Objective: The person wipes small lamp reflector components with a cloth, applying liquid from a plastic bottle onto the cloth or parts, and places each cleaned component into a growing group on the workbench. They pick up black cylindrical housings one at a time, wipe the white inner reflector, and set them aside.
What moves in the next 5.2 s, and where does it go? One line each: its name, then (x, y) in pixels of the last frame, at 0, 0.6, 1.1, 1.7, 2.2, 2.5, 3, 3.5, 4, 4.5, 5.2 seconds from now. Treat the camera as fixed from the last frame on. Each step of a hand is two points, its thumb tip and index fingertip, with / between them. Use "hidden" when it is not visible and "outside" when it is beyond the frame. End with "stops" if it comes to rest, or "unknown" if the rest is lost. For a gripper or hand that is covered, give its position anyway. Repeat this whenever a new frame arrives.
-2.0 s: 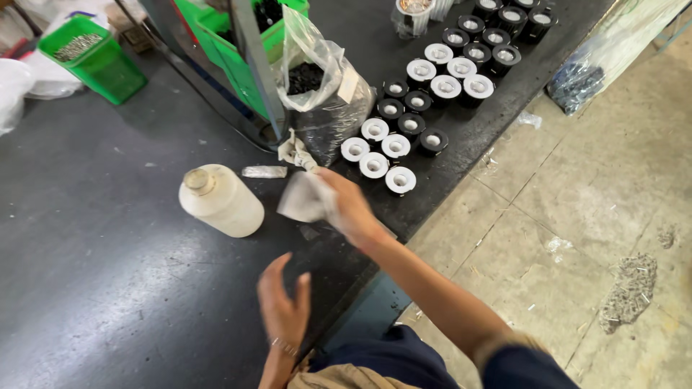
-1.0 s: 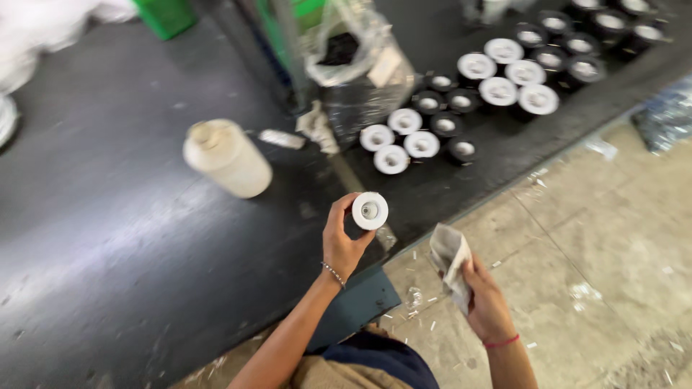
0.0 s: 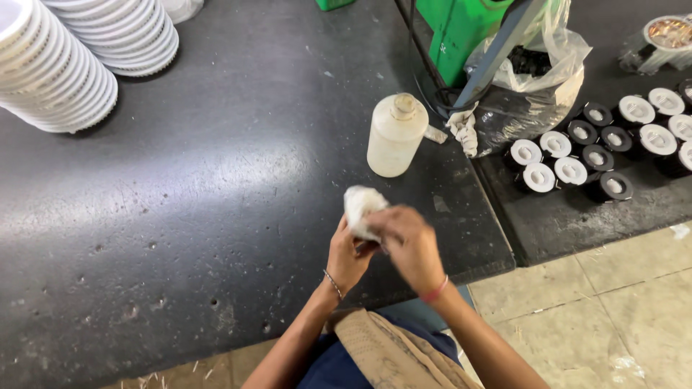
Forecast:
off-white wiping cloth: (364, 210) (380, 212) (354, 194) (340, 194) (332, 203) (343, 211) (341, 198) (345, 211) (339, 203) (348, 210) (368, 229)
black lamp housing with white reflector: (362, 229) (355, 215) (351, 214) (333, 214) (325, 222) (326, 219) (330, 215) (329, 218) (329, 216) (332, 215) (340, 208)
left hand: (381, 246)/(371, 217) (360, 236)/(355, 206) (362, 233)/(354, 203) (343, 231)/(333, 203) (341, 227)/(336, 204) (336, 226)/(331, 201) (341, 227)/(334, 200) (338, 226)/(335, 198) (340, 225)/(334, 198) (338, 226)/(333, 200) (344, 226)/(329, 198)
right hand: (386, 224)/(374, 213) (389, 227)/(381, 216) (368, 208)/(358, 194) (347, 210)/(341, 197) (349, 220)/(333, 206) (357, 230)/(338, 215) (356, 218)/(343, 206) (363, 223)/(345, 213) (354, 220)/(344, 207) (358, 229)/(344, 214) (377, 234)/(372, 223)

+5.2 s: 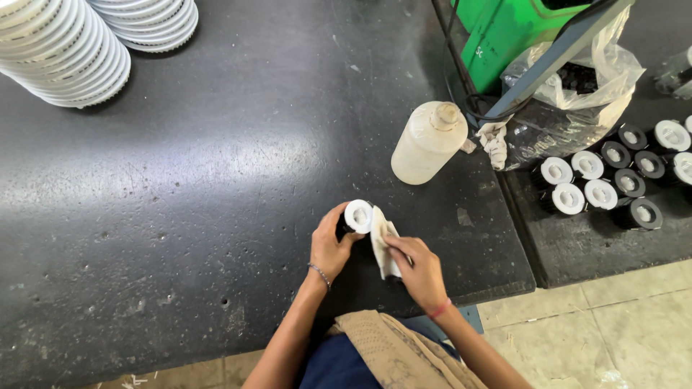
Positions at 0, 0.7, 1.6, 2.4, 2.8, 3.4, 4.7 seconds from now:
off-white wiping cloth: (385, 241) (421, 256) (431, 256) (425, 250) (424, 249) (471, 243) (552, 344)
black lamp housing with white reflector: (358, 217) (301, 188) stops
left hand: (360, 234)/(347, 205) (380, 261)/(372, 244) (420, 274)/(411, 248) (413, 259)/(407, 251) (412, 256)/(408, 250) (359, 244)/(316, 209) (556, 212)/(537, 186)
right hand: (395, 247)/(390, 236) (439, 260)/(422, 246) (449, 248)/(429, 242) (442, 251)/(444, 234) (427, 263)/(429, 251) (477, 248)/(485, 243) (566, 347)/(561, 331)

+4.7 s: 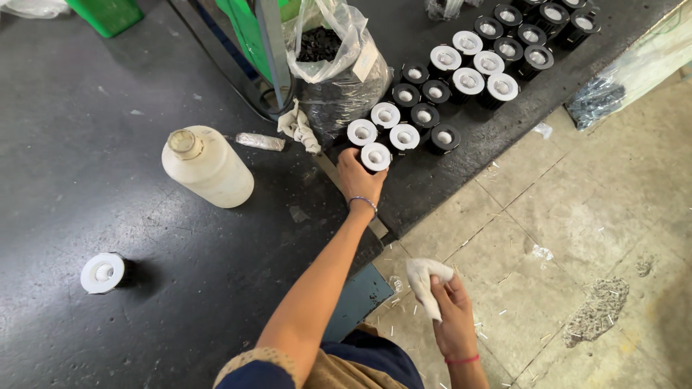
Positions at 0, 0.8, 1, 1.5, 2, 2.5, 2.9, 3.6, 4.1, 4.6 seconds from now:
off-white wiping cloth: (427, 282) (238, 247) (207, 257) (217, 263) (238, 279) (236, 252) (230, 256) (237, 261) (261, 280) (293, 264)
black lamp housing with white reflector: (375, 158) (205, 271) (202, 277) (195, 281) (204, 270) (207, 273) (205, 276) (200, 274) (206, 269) (193, 280)
left hand: (387, 165)/(359, 150) (238, 271)/(205, 252) (235, 270)/(206, 249) (225, 268)/(206, 251) (234, 275)/(211, 252) (235, 275)/(213, 254) (236, 274)/(215, 253) (233, 275)/(210, 253) (235, 272)/(209, 251) (224, 293)/(175, 260)
right hand: (436, 280)/(431, 266) (242, 242)/(241, 231) (209, 256)/(209, 239) (210, 265)/(220, 255) (231, 278)/(238, 266) (231, 249)/(237, 241) (227, 254)/(233, 245) (237, 259)/(241, 253) (255, 276)/(267, 268) (286, 264)/(293, 256)

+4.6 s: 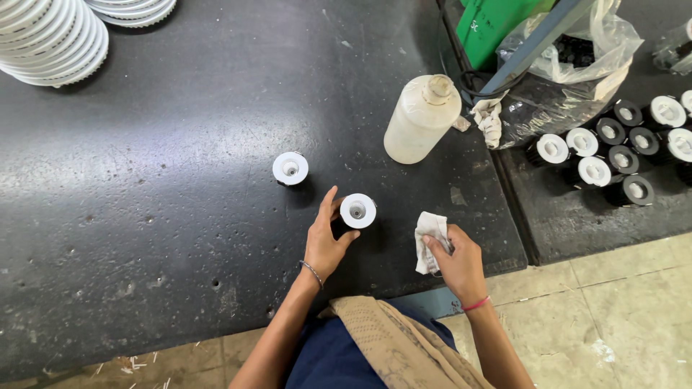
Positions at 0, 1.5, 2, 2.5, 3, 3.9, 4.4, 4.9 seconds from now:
off-white wiping cloth: (430, 240) (368, 223) (365, 235) (382, 222) (390, 260) (433, 82) (427, 73) (413, 69)
translucent white plastic bottle: (422, 119) (422, 119) (422, 119) (422, 119) (422, 119) (414, 121) (407, 122) (389, 128)
left hand: (356, 235)/(333, 187) (366, 236)/(362, 207) (363, 227)/(360, 206) (366, 234)/(360, 204) (368, 230)/(351, 203) (369, 229)/(340, 188) (363, 230)/(336, 192) (356, 221)/(331, 180)
right hand: (426, 237)/(432, 232) (378, 230)/(365, 207) (381, 247)/(354, 227) (389, 236)/(373, 206) (394, 259)/(388, 246) (435, 103)/(426, 73) (416, 101)/(412, 88) (388, 88)/(402, 83)

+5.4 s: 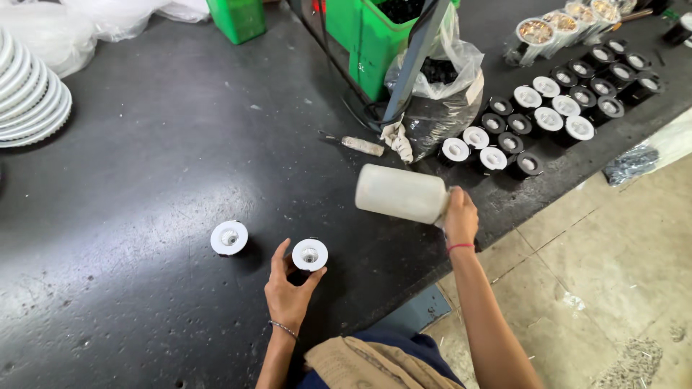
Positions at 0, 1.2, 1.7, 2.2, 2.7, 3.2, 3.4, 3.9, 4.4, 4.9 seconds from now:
off-white wiping cloth: (443, 215) (357, 244) (349, 237) (315, 244) (325, 246) (326, 267) (329, 255) (333, 267) (315, 259) (337, 264)
translucent white plastic bottle: (402, 194) (353, 165) stops
left hand: (321, 268)/(285, 240) (321, 268)/(291, 241) (319, 270)/(302, 244) (323, 272)/(311, 251) (323, 271)/(314, 248) (323, 268)/(305, 246) (320, 271)/(304, 247) (321, 269)/(303, 247) (322, 266)/(303, 247) (323, 271)/(313, 247)
right hand: (456, 183)/(452, 184) (362, 221)/(331, 228) (349, 237)/(341, 219) (330, 247)/(318, 234) (341, 253)/(321, 237) (346, 274)/(323, 260) (350, 263)/(327, 249) (349, 270)/(329, 257) (335, 263)/(313, 252) (355, 263)/(334, 258)

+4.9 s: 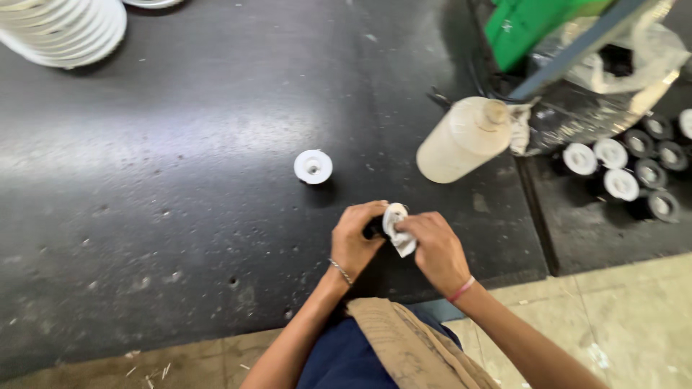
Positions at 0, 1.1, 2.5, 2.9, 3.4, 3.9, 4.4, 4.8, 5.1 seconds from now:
off-white wiping cloth: (400, 232) (438, 242) (425, 228) (482, 261) (539, 329) (528, 309) (439, 272) (408, 240) (387, 209)
black lamp housing with white reflector: (389, 220) (255, 165) stops
black lamp housing with white reflector: (578, 159) (578, 159) (578, 159) (578, 159) (576, 159) (565, 168) (464, 188) (371, 207) (363, 211)
left hand: (383, 234)/(384, 208) (321, 205)/(306, 192) (350, 206)/(341, 188) (457, 215)/(461, 194) (573, 178)/(552, 143) (554, 181)/(543, 157) (457, 204)/(446, 169) (371, 223)/(358, 190) (365, 227)/(361, 193)
right hand: (419, 239)/(400, 226) (439, 242)/(435, 227) (441, 230)/(426, 216) (499, 272)/(487, 250) (571, 345)/(550, 318) (543, 316)/(535, 297) (449, 276)/(449, 262) (411, 235)/(412, 226) (388, 203)/(391, 194)

